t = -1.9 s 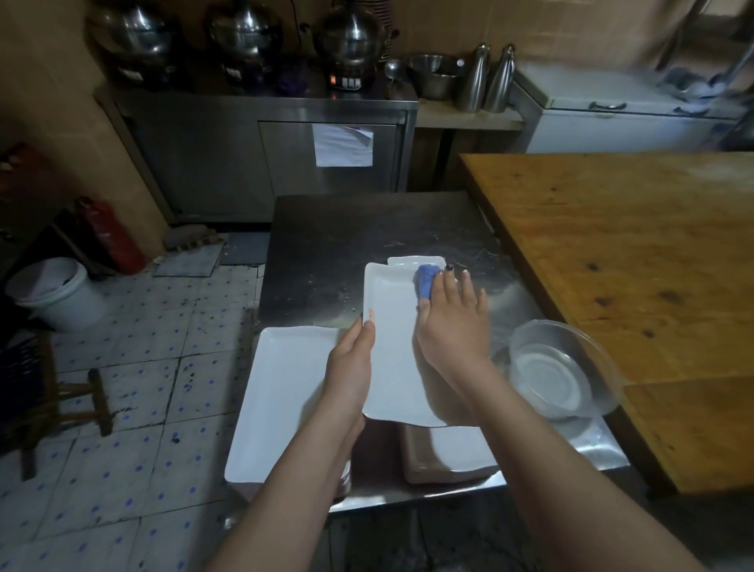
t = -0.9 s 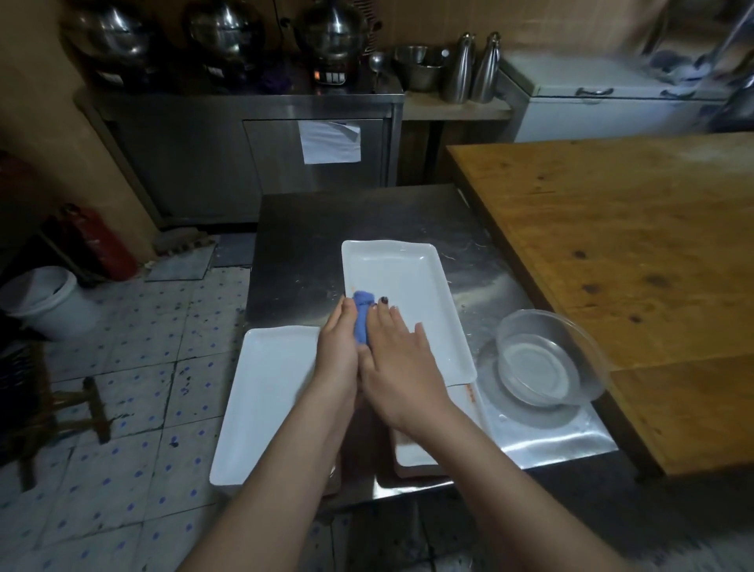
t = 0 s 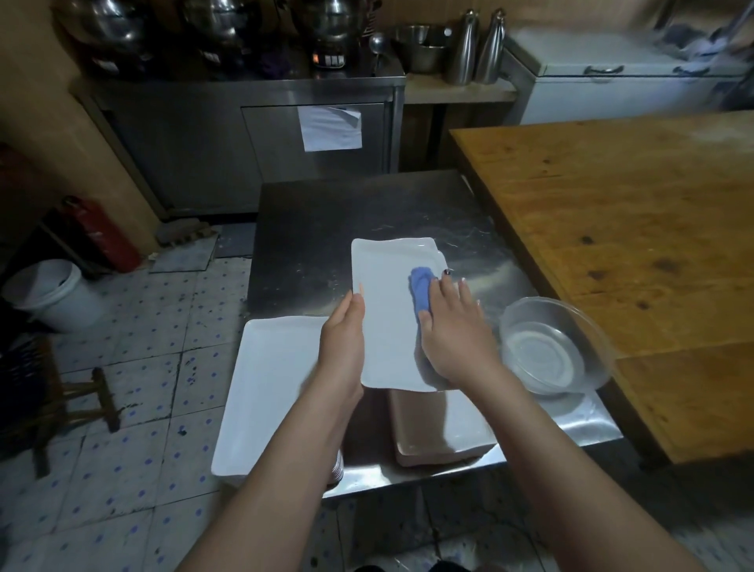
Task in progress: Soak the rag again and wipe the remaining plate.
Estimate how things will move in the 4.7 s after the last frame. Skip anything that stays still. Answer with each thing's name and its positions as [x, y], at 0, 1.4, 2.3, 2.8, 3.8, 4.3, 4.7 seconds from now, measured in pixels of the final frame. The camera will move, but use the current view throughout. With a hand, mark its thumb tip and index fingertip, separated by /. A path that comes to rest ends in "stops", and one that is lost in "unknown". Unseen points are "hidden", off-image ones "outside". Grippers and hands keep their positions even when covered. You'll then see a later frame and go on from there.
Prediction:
blue rag: [424, 297] [493, 344] [461, 293] [434, 277] [505, 260] [529, 277] [472, 318]
white rectangular plate: [404, 314] [410, 381] [430, 422] stops
white rectangular plate: [413, 257] [413, 257] [413, 257] [410, 272] [434, 242] [479, 275] [502, 306]
left hand: [355, 291]/[372, 288] [386, 367]/[393, 392] [384, 284]/[390, 290] [387, 279]/[380, 285] [398, 233]/[396, 248] [435, 266]/[438, 279] [426, 291]/[435, 296]
right hand: [427, 307]/[436, 273] [480, 325]/[484, 314] [456, 272]/[457, 266] [432, 259]/[436, 254] [506, 236]/[510, 230] [523, 245]/[524, 217] [461, 300]/[453, 273]

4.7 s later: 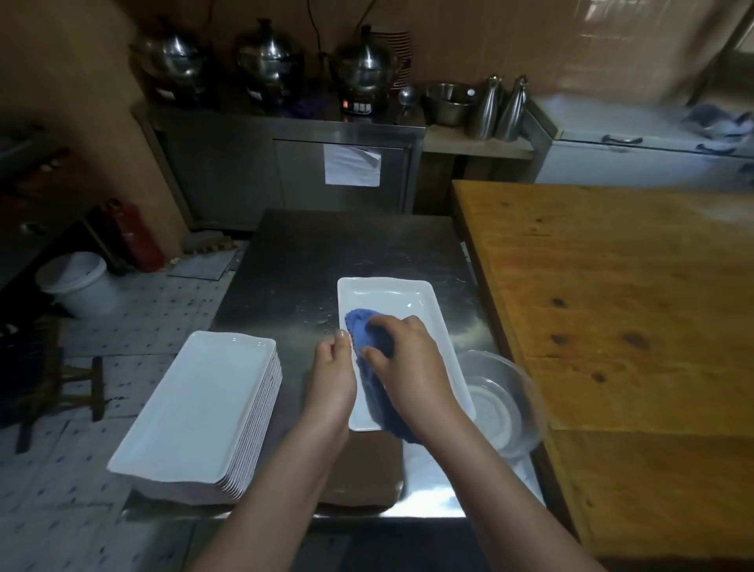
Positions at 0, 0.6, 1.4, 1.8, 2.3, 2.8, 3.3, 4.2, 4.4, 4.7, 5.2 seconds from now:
blue rag: [375, 360] [292, 367] [290, 327] [312, 327] [336, 346] [352, 342] [357, 344] [356, 320] [324, 324] [273, 357] [332, 386]
white rectangular plate: [403, 353] [339, 371] [315, 369] [307, 369] [300, 372] [307, 373] [316, 365] [319, 367] [321, 353] [312, 347] [302, 348]
left hand: [337, 327]/[350, 333] [276, 337]/[293, 341] [259, 337]/[281, 337] [262, 335]/[283, 335] [262, 340]/[281, 349] [269, 342]/[291, 352] [278, 336]/[302, 346] [280, 336]/[303, 344] [280, 327]/[305, 327] [268, 324]/[293, 333] [254, 315]/[273, 325]
right hand: [366, 340]/[367, 314] [288, 372]/[287, 328] [289, 324]/[295, 291] [306, 336]/[319, 301] [330, 355]/[346, 324] [350, 353]/[366, 322] [356, 352]/[372, 323] [349, 327]/[369, 303] [320, 334]/[337, 308] [267, 371]/[275, 339] [334, 384]/[344, 349]

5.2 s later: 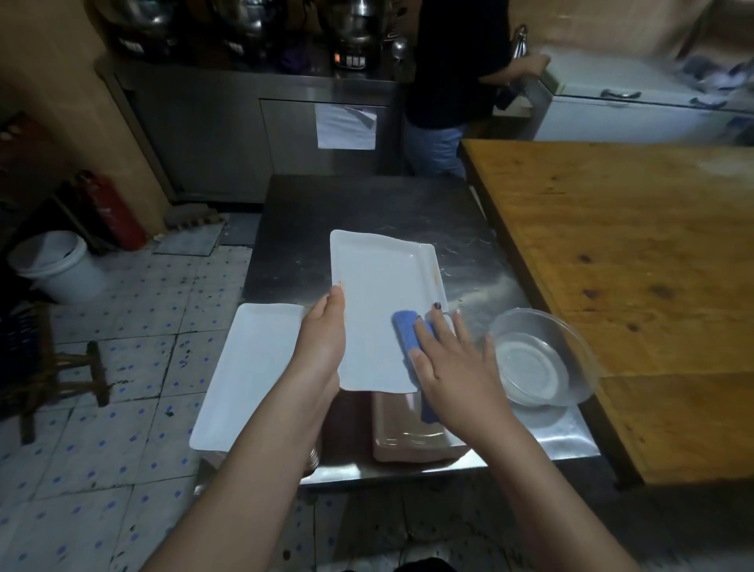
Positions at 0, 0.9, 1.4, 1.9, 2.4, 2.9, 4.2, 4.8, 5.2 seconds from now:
blue rag: [410, 348] [416, 277] [360, 327] [428, 307] [478, 357] [487, 374] [442, 282] [450, 282] [487, 276]
white rectangular plate: [389, 311] [420, 336] [404, 316] [402, 335] [395, 354] [416, 378] [416, 393] stops
white rectangular plate: [413, 255] [413, 255] [413, 255] [413, 255] [413, 255] [413, 255] [412, 261] [413, 248] [435, 234]
left hand: [331, 280]/[352, 290] [365, 301]/[393, 315] [338, 284]/[362, 306] [353, 296]/[374, 309] [360, 322]/[372, 330] [380, 356]/[389, 383] [391, 278]/[377, 287] [383, 264]/[378, 268] [396, 246]/[397, 252]
right hand: [416, 346]/[415, 312] [414, 286]/[424, 263] [363, 345]/[362, 300] [428, 318]/[437, 287] [475, 343]/[485, 318] [478, 348]/[489, 341] [437, 266]/[445, 268] [447, 268]/[449, 271] [486, 262]/[484, 263]

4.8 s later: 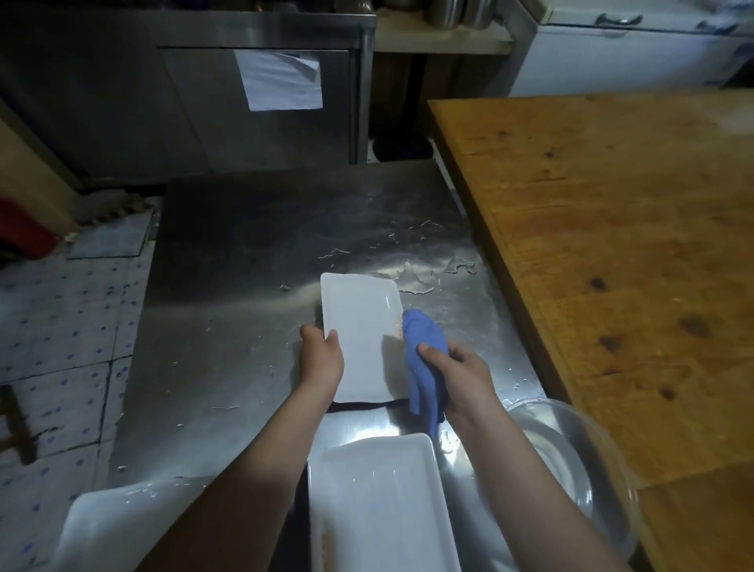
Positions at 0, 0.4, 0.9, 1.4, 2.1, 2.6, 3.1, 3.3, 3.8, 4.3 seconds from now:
blue rag: [424, 367] [478, 372] [649, 437] [708, 492] [466, 507] [278, 486] [307, 447] [263, 449] [347, 424] [361, 377]
white rectangular plate: [364, 337] [395, 335] [590, 412] [680, 485] [478, 538] outside outside outside outside outside
left hand: [328, 330]/[323, 337] [341, 320]/[345, 322] [480, 353]/[488, 347] [554, 404]/[549, 391] [369, 430]/[387, 422] [239, 471]/[287, 438] [220, 483]/[259, 444] [230, 470]/[275, 469] [221, 479]/[259, 453] [249, 479]/[292, 498]
right hand: [418, 346]/[422, 346] [476, 349]/[473, 350] [657, 402]/[651, 410] [713, 460]/[713, 460] [464, 459]/[462, 436] [276, 519]/[274, 425] [307, 479]/[314, 396] [266, 475]/[265, 394] [345, 451]/[363, 380] [360, 401]/[374, 344]

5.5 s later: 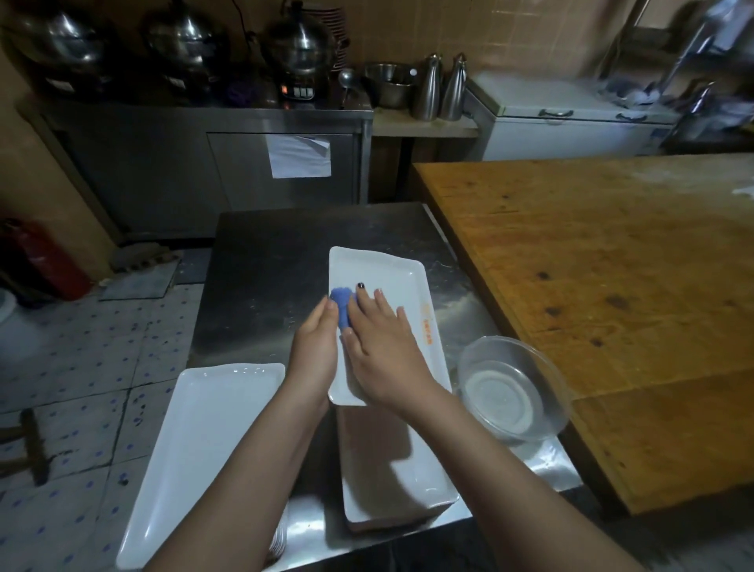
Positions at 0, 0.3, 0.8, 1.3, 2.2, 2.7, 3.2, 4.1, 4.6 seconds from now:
blue rag: [342, 309] [381, 274] [369, 301] [380, 324] [321, 345] [377, 347] [371, 339] [424, 355] [437, 344]
white rectangular plate: [385, 328] [385, 337] [360, 326] [360, 335] [361, 328] [355, 325] [348, 335] [379, 345] [393, 338]
left hand: [330, 301]/[338, 292] [330, 308]/[340, 297] [314, 304]/[320, 295] [314, 315]/[324, 308] [304, 308]/[326, 314] [301, 300]/[311, 294] [295, 313]/[314, 311] [329, 316]/[342, 314] [343, 311]/[365, 313]
right hand: [345, 322]/[347, 286] [381, 289]/[392, 257] [371, 315]/[381, 283] [382, 338]/[396, 306] [326, 356]/[317, 324] [387, 355]/[387, 320] [380, 348]/[377, 321] [419, 332]/[425, 327] [432, 310]/[438, 304]

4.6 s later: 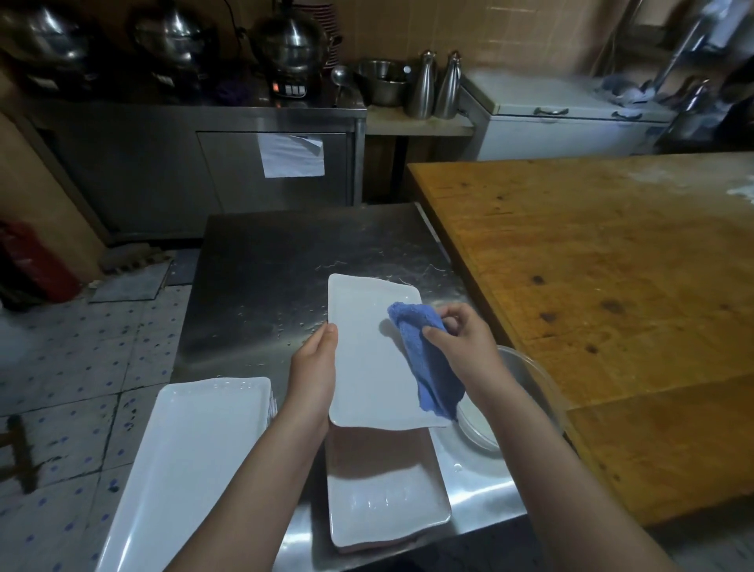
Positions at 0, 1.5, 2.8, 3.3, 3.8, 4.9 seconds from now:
blue rag: [428, 357] [454, 344] [411, 357] [430, 350] [463, 308] [461, 337]
white rectangular plate: [382, 353] [392, 351] [373, 445] stops
left hand: [330, 324]/[353, 327] [352, 320]/[370, 319] [333, 434]/[333, 426] [411, 318]/[406, 309] [456, 293]/[447, 283] [431, 315]/[433, 309]
right hand: [423, 322]/[428, 316] [443, 311]/[448, 309] [402, 317]/[401, 315] [414, 319]/[418, 311] [464, 293]/[467, 282] [461, 313]/[459, 308]

